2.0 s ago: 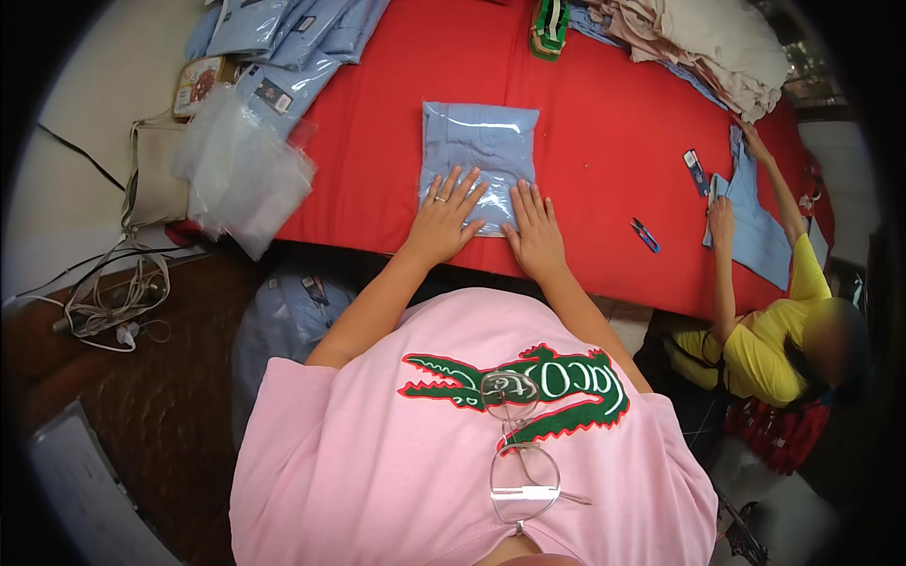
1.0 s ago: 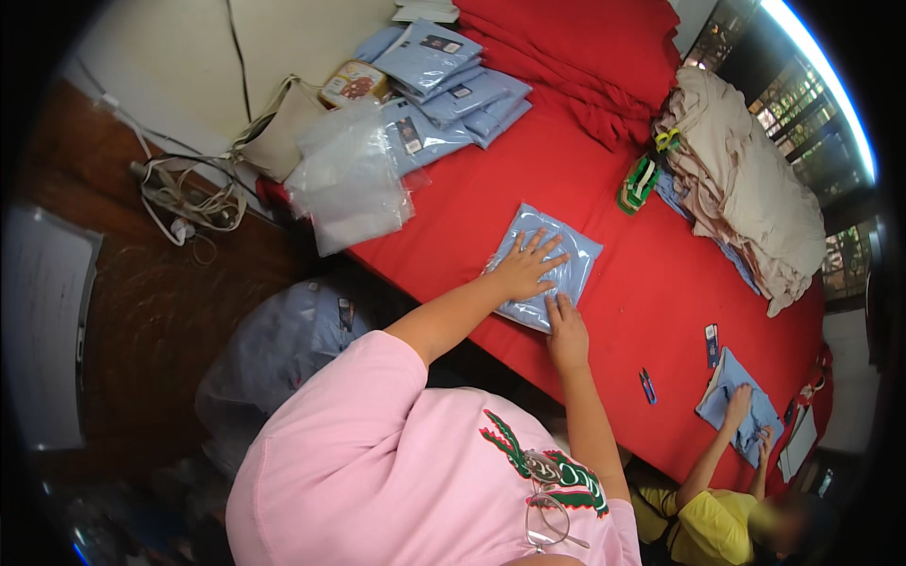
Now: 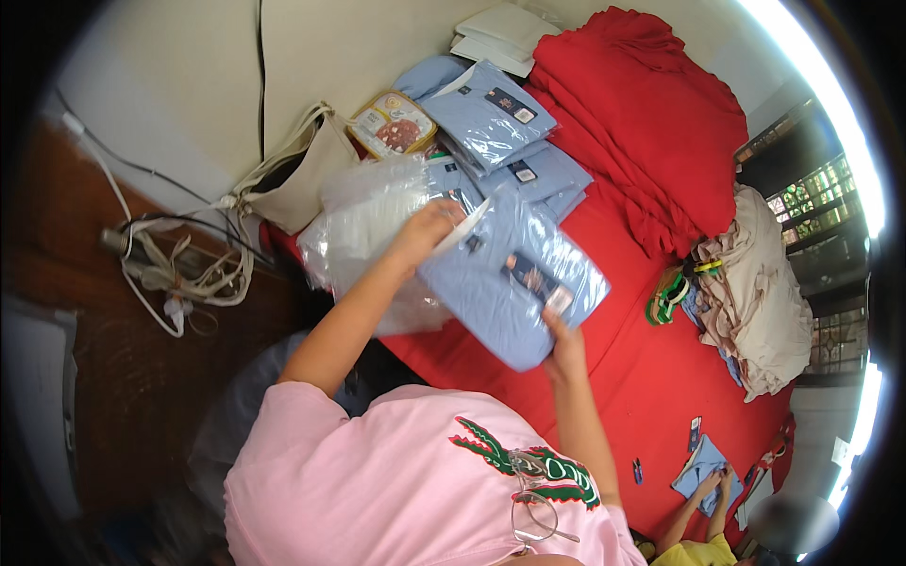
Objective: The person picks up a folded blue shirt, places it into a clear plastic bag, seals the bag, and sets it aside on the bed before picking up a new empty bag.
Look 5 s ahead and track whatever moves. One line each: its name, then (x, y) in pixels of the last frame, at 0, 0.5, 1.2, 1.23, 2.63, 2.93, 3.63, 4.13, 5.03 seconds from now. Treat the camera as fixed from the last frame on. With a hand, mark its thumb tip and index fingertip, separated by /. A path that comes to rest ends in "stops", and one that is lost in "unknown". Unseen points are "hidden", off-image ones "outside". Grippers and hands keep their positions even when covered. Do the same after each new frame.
packaged blue shirt: (512, 277) (484, 115) stops
left hand: (456, 221)/(458, 212) (446, 155)/(439, 142) (502, 140)/(468, 132) (506, 141)/(475, 134) (509, 427)/(561, 435) (509, 431)/(563, 436) (510, 416)/(563, 427) (502, 430)/(558, 433) (451, 255)/(428, 215)
right hand: (545, 311)/(548, 290) (530, 194)/(530, 192) (528, 485)/(528, 480) (523, 478)/(523, 474) (400, 517)/(405, 513) (361, 506)/(362, 499) (391, 518)/(392, 512) (429, 525)/(422, 522) (537, 440)/(528, 437)

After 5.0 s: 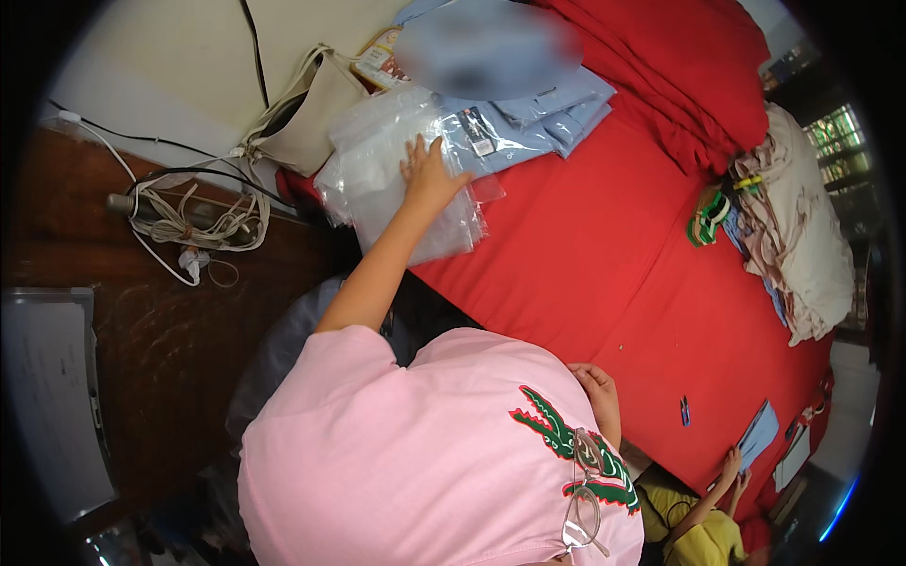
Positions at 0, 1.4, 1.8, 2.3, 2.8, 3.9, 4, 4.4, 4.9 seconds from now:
clear plastic bag: hidden (449, 83) (505, 120) (531, 110) (529, 175) (647, 156) (681, 169) (699, 314) (625, 371)
left hand: (471, 176)/(443, 138) (405, 154)/(375, 137) (419, 161)/(399, 136) (424, 169)/(410, 139) (429, 151)/(400, 126) (431, 141)/(398, 121) (429, 140)/(397, 122) (478, 173)/(479, 153) (589, 345)/(594, 346)
right hand: (581, 370)/(571, 367) (526, 52)/(504, 61) (601, 126)/(582, 120) (619, 106)/(609, 105) (580, 105)/(574, 131) (732, 182)/(723, 184) (762, 217)/(756, 214) (659, 333)/(664, 317) (581, 375)/(586, 356)

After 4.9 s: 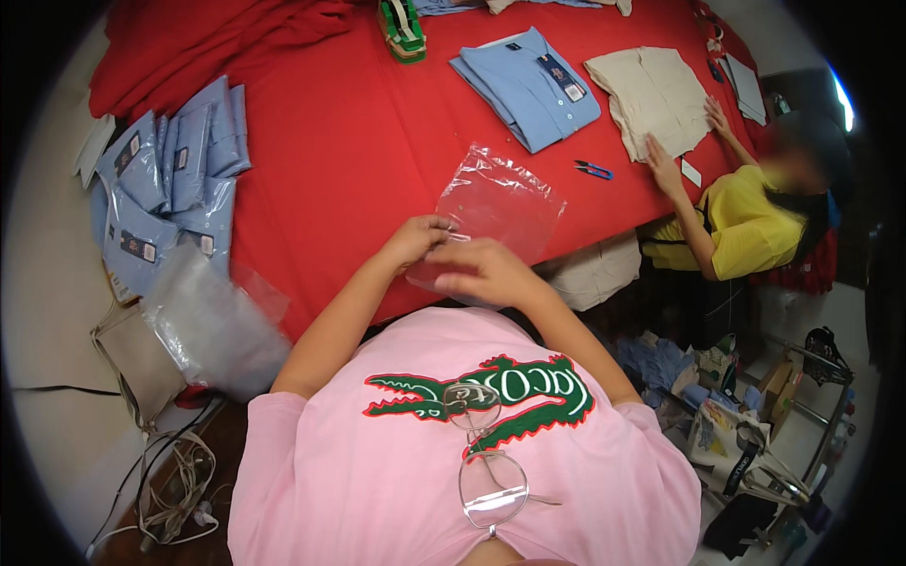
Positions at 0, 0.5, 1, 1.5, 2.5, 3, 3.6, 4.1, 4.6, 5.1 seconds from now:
clear plastic bag: (493, 219) (490, 229) (514, 271) (546, 292) (505, 336) (506, 346) (508, 315) (507, 316) (495, 319) (487, 323)
folded blue shirt with tag: (528, 89) (528, 89) (528, 89) (523, 88) (469, 246) stops
left hand: (447, 233)/(455, 226) (456, 235)/(455, 225) (491, 115)/(484, 124) (503, 91)/(483, 91) (531, 361)/(522, 306) (477, 347)/(471, 344) (463, 323)/(459, 317) (486, 326)/(477, 319) (438, 330)/(429, 319) (424, 323)/(422, 318)
right hand: (444, 283)/(432, 262) (547, 210)/(553, 201) (565, 315)/(571, 307) (575, 322)/(567, 318) (517, 347)/(515, 350) (532, 328)/(528, 330) (545, 259)/(546, 255) (529, 266)/(528, 261) (525, 267)/(525, 263) (519, 272)/(519, 269)

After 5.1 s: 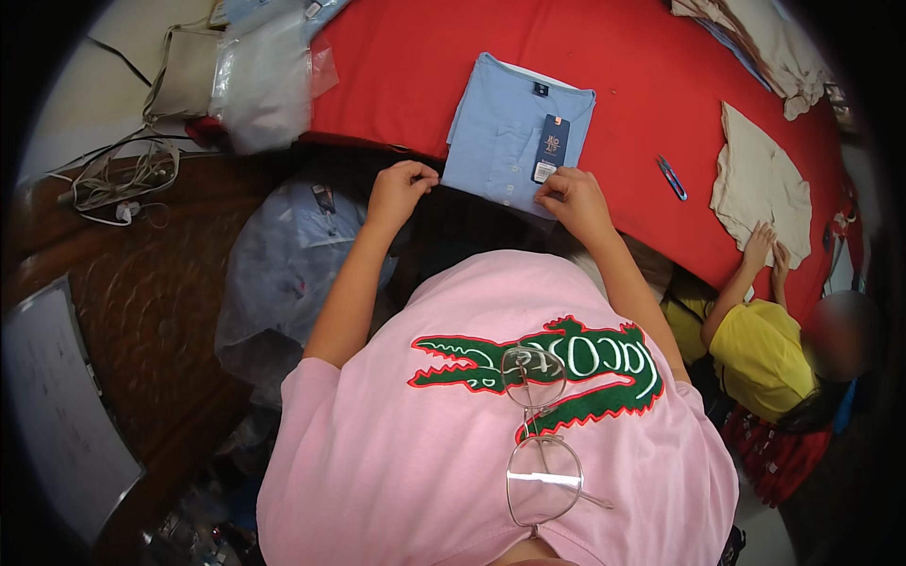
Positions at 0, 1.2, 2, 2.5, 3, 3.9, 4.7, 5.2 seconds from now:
clear plastic bag: (484, 221) (503, 210) (514, 199) (511, 193) stops
left hand: (431, 180)/(432, 176) (475, 150)/(472, 145) (470, 141)/(466, 134) (468, 134)/(466, 127) (468, 132)/(463, 126) (563, 120)/(556, 79) (473, 161)/(476, 145) (492, 146)/(496, 135)
right hand: (546, 198)/(547, 195) (566, 217)/(563, 217) (589, 182)/(590, 178) (579, 172)/(580, 171) (570, 171)/(575, 170) (586, 174)/(591, 175) (576, 187)/(582, 183) (568, 184)/(577, 172)

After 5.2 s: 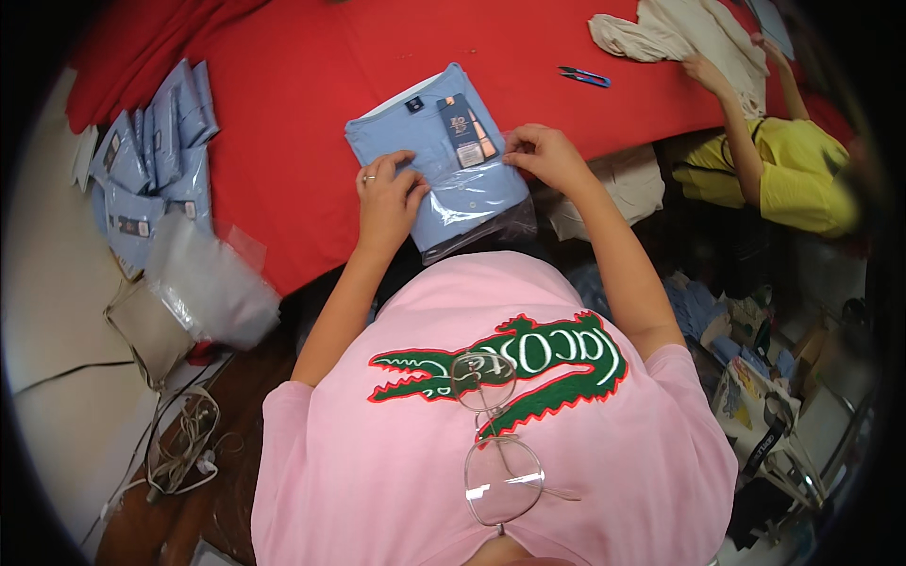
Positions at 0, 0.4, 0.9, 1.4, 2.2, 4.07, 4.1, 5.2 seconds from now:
clear plastic bag: (473, 209) (460, 207) (461, 200) (460, 196) (444, 195) (442, 174) (442, 174) (372, 67)
folded blue shirt with tag: (437, 158) (436, 162) (438, 158) (446, 158) (431, 162) (438, 162) (437, 162) (354, 48)
left hand: (424, 190)/(419, 180) (393, 206)/(386, 197) (426, 201)/(408, 191) (405, 189)/(403, 191) (399, 195)/(391, 189) (367, 123)/(365, 124) (366, 121)/(365, 123) (326, 139)/(298, 109)
right hand: (509, 163)/(508, 146) (464, 182)/(457, 162) (442, 178)/(443, 164) (411, 122)/(396, 98) (463, 154)/(456, 129) (473, 103)/(475, 99) (471, 102)/(473, 97) (449, 53)/(441, 31)

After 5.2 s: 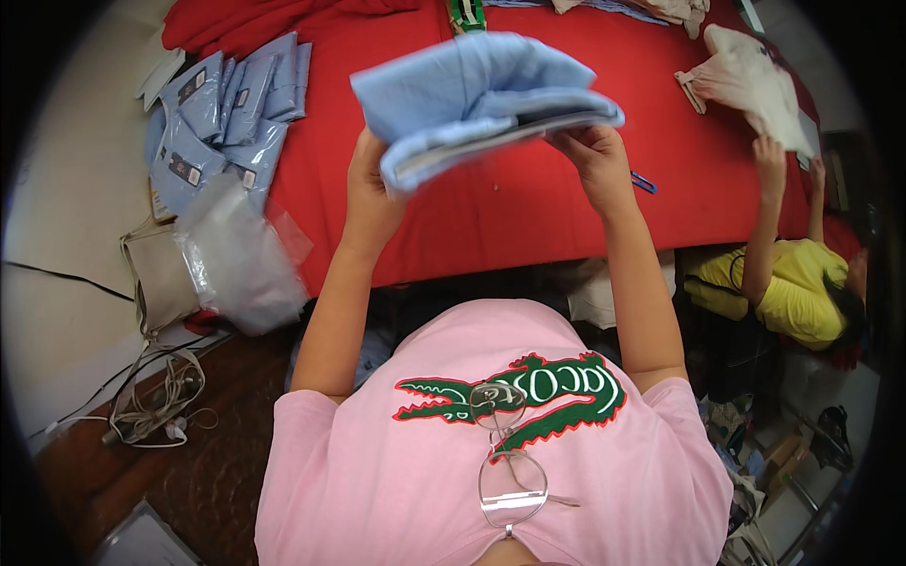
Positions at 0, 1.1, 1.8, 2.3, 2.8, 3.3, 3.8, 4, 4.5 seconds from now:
clear plastic bag: (488, 125) (458, 137) (449, 119) (457, 122) (468, 186) stops
folded blue shirt with tag: (481, 102) (460, 143) (450, 115) (452, 99) (467, 168) stops
left hand: (429, 169)/(414, 133) (482, 204)/(498, 167) (466, 174)/(476, 135) (460, 153)/(459, 134) (467, 214)/(473, 199) (492, 245)/(496, 233) (466, 156)/(449, 127) (469, 154)/(450, 124) (465, 174)/(454, 141)
right hand: (551, 136)/(550, 115) (493, 253)/(487, 225) (470, 225)/(477, 187) (479, 240)/(485, 203) (542, 252)/(539, 233) (438, 201)/(427, 171) (443, 196)/(472, 149) (453, 202)/(488, 147) (458, 203)/(490, 146)

